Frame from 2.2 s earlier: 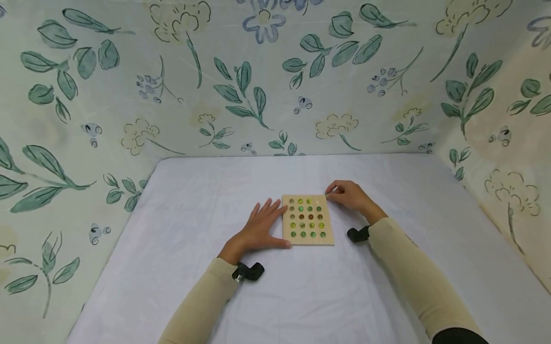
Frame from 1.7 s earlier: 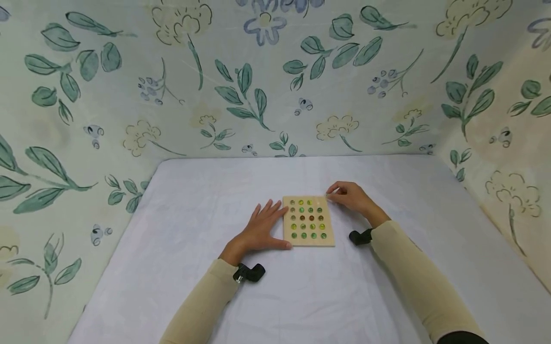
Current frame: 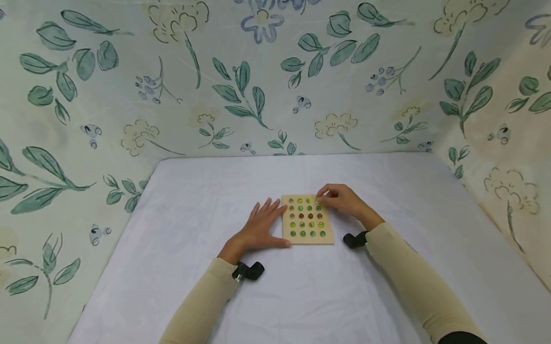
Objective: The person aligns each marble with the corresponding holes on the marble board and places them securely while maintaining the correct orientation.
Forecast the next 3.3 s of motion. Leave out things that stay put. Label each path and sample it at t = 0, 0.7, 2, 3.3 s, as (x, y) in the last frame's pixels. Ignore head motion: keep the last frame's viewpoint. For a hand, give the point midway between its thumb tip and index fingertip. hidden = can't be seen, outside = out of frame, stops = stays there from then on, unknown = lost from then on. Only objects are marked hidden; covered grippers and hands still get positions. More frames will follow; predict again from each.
right hand: (322, 199) (321, 199) (322, 198) (339, 197)

